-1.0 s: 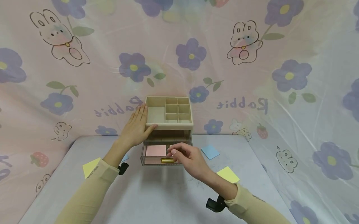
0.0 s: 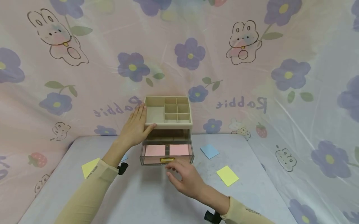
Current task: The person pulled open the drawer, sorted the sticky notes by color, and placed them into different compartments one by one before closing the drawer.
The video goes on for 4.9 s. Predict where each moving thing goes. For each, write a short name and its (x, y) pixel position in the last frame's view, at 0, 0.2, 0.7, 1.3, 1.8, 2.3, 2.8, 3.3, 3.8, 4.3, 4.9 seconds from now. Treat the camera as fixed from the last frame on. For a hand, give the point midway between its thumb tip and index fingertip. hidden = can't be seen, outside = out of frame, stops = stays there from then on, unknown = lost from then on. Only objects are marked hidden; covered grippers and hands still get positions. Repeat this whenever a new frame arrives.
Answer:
clear plastic drawer with gold handle: (167, 153) (167, 153) (167, 152) (167, 153) (168, 152) (167, 147) (167, 142) (167, 138) (167, 135) stops
right hand: (167, 172) (167, 170) (165, 164) (163, 163) (163, 160) (162, 156) (162, 150) (163, 143) (163, 140) (165, 136) (165, 140)

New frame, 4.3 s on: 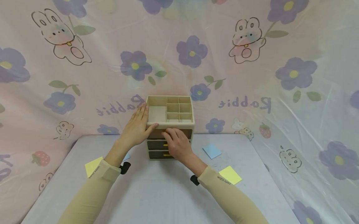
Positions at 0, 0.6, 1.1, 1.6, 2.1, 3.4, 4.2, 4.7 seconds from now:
clear plastic drawer with gold handle: (165, 145) (165, 145) (165, 145) (166, 147) (167, 147) (167, 149) (166, 151) (166, 155)
right hand: (167, 136) (166, 139) (165, 148) (163, 150) (165, 148) (164, 150) (164, 158) (163, 164)

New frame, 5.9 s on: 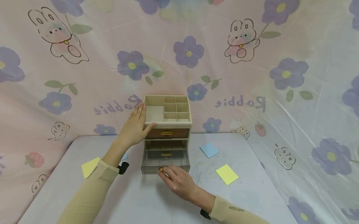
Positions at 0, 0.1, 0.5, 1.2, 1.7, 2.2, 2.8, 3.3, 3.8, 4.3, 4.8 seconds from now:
right hand: (161, 174) (161, 175) (165, 174) (203, 150) (225, 150) (232, 162) (228, 173) (228, 175) (229, 175) (229, 172) (234, 168)

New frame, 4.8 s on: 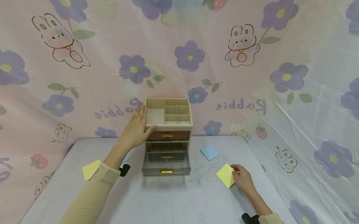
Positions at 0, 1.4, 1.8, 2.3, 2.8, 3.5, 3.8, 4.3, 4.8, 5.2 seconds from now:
yellow sticky note pad: (227, 175) (216, 160) (211, 155) (203, 151) (192, 151) (179, 153) (174, 153) (167, 154) (160, 155) (157, 157)
right hand: (235, 171) (226, 155) (220, 150) (212, 145) (202, 144) (186, 146) (181, 145) (172, 146) (165, 147) (160, 150)

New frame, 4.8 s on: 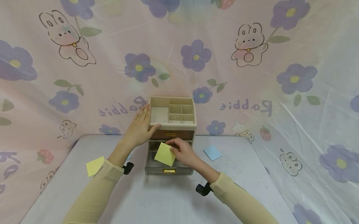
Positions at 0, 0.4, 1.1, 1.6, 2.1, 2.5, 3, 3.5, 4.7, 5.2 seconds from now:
yellow sticky note pad: (165, 154) (162, 157) (158, 161) stops
right hand: (169, 147) (164, 149) (159, 156) (159, 157) (161, 155) (166, 146) (182, 132) (192, 121) (193, 116) (192, 115)

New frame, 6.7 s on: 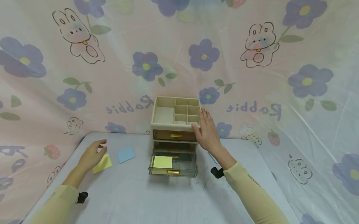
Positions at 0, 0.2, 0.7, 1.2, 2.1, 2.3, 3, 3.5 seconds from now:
yellow sticky note pad: (103, 164) (103, 164) (104, 163) (104, 163) (103, 162) (103, 163) (104, 166) (110, 164)
left hand: (107, 144) (105, 149) (103, 160) (102, 163) (100, 160) (99, 158) (101, 158) (106, 155)

